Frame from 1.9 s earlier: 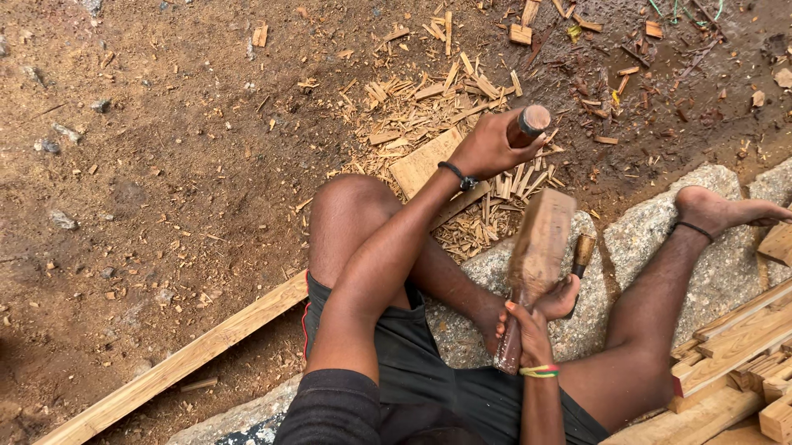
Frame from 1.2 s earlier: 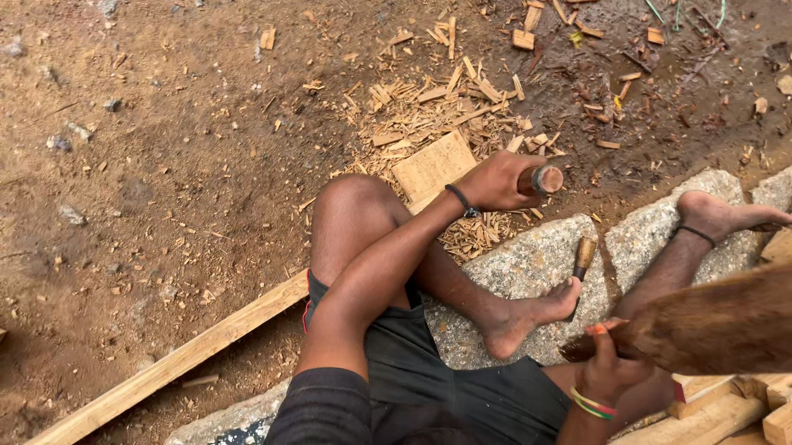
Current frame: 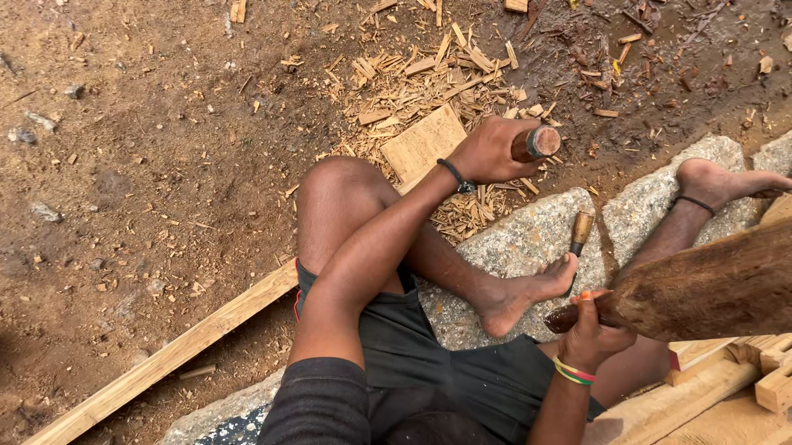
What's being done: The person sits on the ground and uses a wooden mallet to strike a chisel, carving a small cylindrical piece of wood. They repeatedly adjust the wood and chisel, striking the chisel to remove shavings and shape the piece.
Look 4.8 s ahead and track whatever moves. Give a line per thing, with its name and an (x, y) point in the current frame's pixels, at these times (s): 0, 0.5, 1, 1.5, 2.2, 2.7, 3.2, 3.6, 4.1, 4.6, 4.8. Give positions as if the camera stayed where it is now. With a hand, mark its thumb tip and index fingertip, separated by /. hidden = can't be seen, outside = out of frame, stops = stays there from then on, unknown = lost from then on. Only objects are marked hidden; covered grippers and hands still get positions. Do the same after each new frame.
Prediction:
wooden mallet: (699, 294) (731, 295) (563, 185) (725, 305) (754, 318) (561, 187) (683, 277) (633, 279) (618, 257) (714, 276) (707, 209)
narrow chisel with reddish handle and green band: (528, 147) (512, 146) (499, 144) (519, 151) (520, 149) (509, 141) (495, 132) (500, 129) (503, 126) (497, 150) (502, 147)
left hand: (539, 169)/(537, 144) (531, 167)/(533, 140) (520, 165)/(521, 130) (530, 176)/(535, 148) (531, 178)/(532, 150) (524, 184)/(527, 166) (521, 159)/(513, 141) (523, 155)/(517, 137) (524, 151)/(515, 130) (519, 175)/(521, 147) (518, 171)/(523, 144)
right hand: (590, 293)/(600, 292) (655, 266)/(672, 272) (556, 261)/(589, 248) (759, 287)/(764, 291) (706, 303)/(718, 302) (582, 255)/(618, 256) (592, 319)/(609, 319) (563, 322)/(566, 325) (557, 309)/(566, 315) (639, 271)/(658, 282) (631, 258)/(682, 273)

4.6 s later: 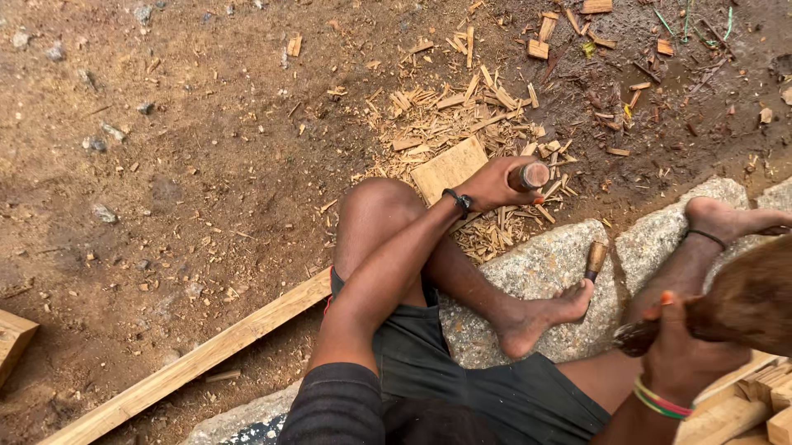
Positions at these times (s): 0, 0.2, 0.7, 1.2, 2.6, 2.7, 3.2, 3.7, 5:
wooden mallet: (739, 305) (728, 240) outside (770, 353) (759, 350) outside (624, 204) (750, 329) (599, 225)
left hand: (543, 203)/(544, 177) (541, 200)/(546, 174) (542, 209)/(546, 184) (548, 198)/(551, 169) (541, 213)/(539, 185) (544, 210)/(541, 185) (538, 211)/(544, 184) (533, 211)/(534, 189) (538, 202)/(520, 188)
right hand: (664, 298)/(683, 310) (655, 286)/(707, 302) (699, 293)/(716, 305) (694, 321)/(757, 339) (772, 335)/(788, 340) (779, 342)/(785, 347) (583, 286)/(613, 291) (712, 293)/(724, 303) (567, 292)/(593, 287)

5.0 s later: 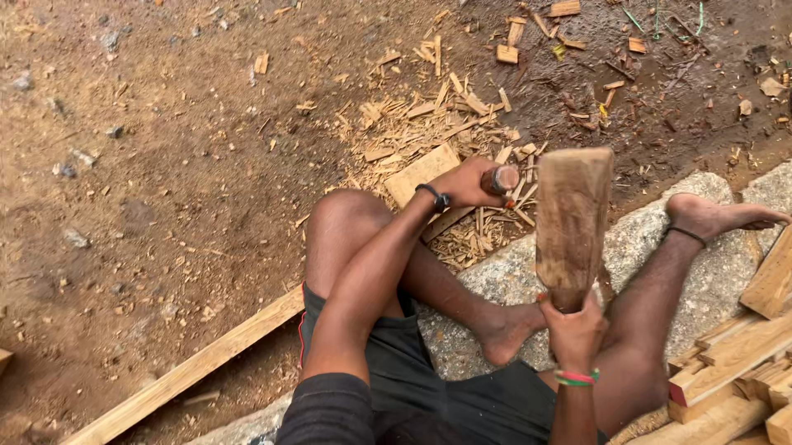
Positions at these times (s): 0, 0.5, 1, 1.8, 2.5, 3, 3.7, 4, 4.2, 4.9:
wooden mallet: (570, 229) (517, 248) (490, 234) (490, 234) (495, 229) (503, 206) stops
narrow chisel with reddish handle and green band: (495, 183) (469, 170) (443, 168) (443, 177) (471, 198) (530, 240) (519, 248) (515, 248) (514, 243) (504, 222)
left hand: (511, 208)/(494, 196) (498, 190)/(484, 145) (471, 195)/(459, 156) (466, 194)/(456, 170) (497, 213)/(490, 201) (563, 269)/(571, 253) (558, 264)/(547, 260) (556, 262)/(542, 259) (556, 251)/(543, 248) (542, 227)/(535, 216)
right hand: (543, 296)/(569, 290) (504, 294)/(515, 291) (522, 282)/(533, 269) (780, 393)/(759, 315) (498, 252)/(521, 227) (484, 246)/(494, 229) (483, 236)/(488, 225) (479, 230)/(482, 222) (483, 228)/(485, 221) (528, 185)/(518, 185)

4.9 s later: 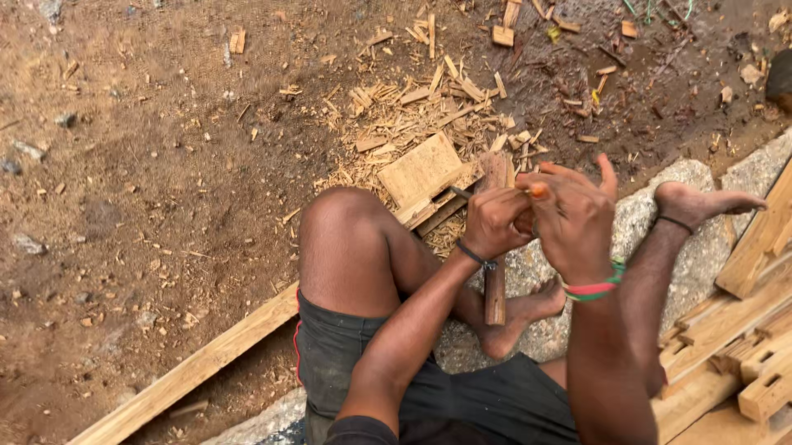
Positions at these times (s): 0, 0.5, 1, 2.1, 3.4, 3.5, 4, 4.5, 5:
narrow chisel with reddish handle and green band: (497, 214) (496, 211) (501, 212) (516, 212) (531, 203) (513, 186) stops
wide chisel with light wooden handle: (566, 261) (566, 261) (566, 261) (566, 261) (566, 261) (566, 261) (567, 266) (602, 253) (538, 213)
left hand: (538, 220)/(532, 209) (538, 217)/(527, 204) (540, 214)/(527, 204) (535, 210)/(525, 194) (434, 252)/(421, 231) (421, 257)/(408, 241) (419, 177)/(404, 160) (435, 170)/(428, 139) (535, 232)/(543, 199)
right hand: (538, 188)/(520, 180) (509, 173)/(518, 182) (504, 170)/(512, 180) (614, 169)/(560, 186) (514, 222)/(512, 220) (516, 214)/(516, 208) (551, 278)/(570, 269) (584, 255)/(608, 258) (508, 211)/(520, 211)

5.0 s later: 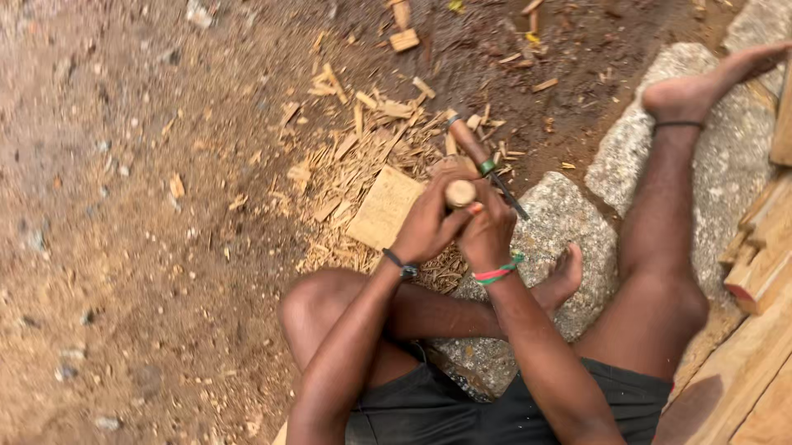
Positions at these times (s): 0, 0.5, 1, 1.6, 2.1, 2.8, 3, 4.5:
wooden mallet: (460, 171) (474, 219) (472, 228) (472, 225) (475, 231) (479, 243) stops
wide chisel with light wooden handle: (460, 198) (434, 203) (441, 240) (447, 229) (453, 219) (467, 225) (468, 225) (463, 220)
left hand: (480, 211)/(472, 174) (459, 218)/(448, 205) (445, 261)/(451, 238) (464, 254)/(458, 228) (464, 237)/(464, 210) (480, 244)/(478, 205) (480, 243)/(478, 207) (474, 237)/(477, 201)
right hand: (451, 201)/(463, 193) (495, 261)/(518, 248) (471, 271)/(479, 260) (471, 267)/(481, 257) stops

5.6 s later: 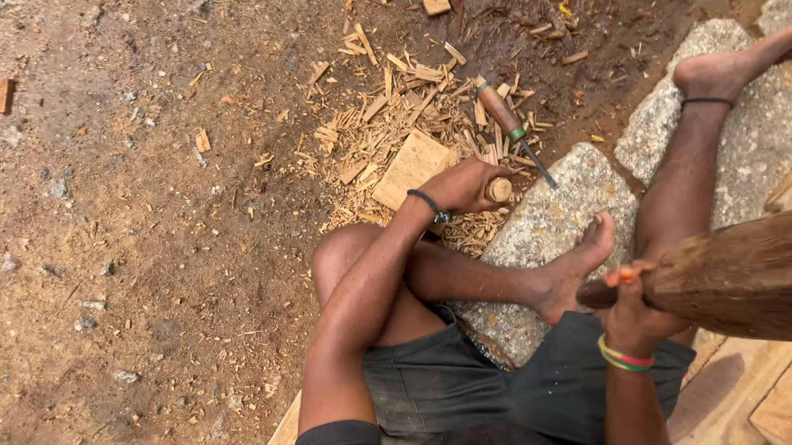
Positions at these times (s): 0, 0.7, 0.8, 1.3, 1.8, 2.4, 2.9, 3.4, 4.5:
wooden mallet: (712, 278) (637, 184) (593, 188) (589, 200) (584, 215) (616, 205) (593, 200) (564, 183) (545, 233)
wide chisel with light wooden handle: (497, 190) (472, 184) (475, 178) (461, 172) (489, 177) (496, 185) (495, 190) (471, 184) (478, 191)
left hand: (509, 209)/(511, 181) (489, 203)/(485, 178) (486, 197)/(483, 176) (486, 185)/(474, 179) (508, 195)/(500, 169) (506, 204)/(506, 177) (505, 209)/(514, 181) (484, 201)/(485, 176) (492, 220)/(488, 195)
right hand: (629, 267)/(650, 266) (577, 252)/(607, 233) (562, 241)/(601, 215) (563, 261)/(583, 249) (560, 278)/(578, 268) (571, 267)/(587, 266) (570, 253)/(600, 226) (559, 240)/(586, 217) (537, 284)/(545, 282)

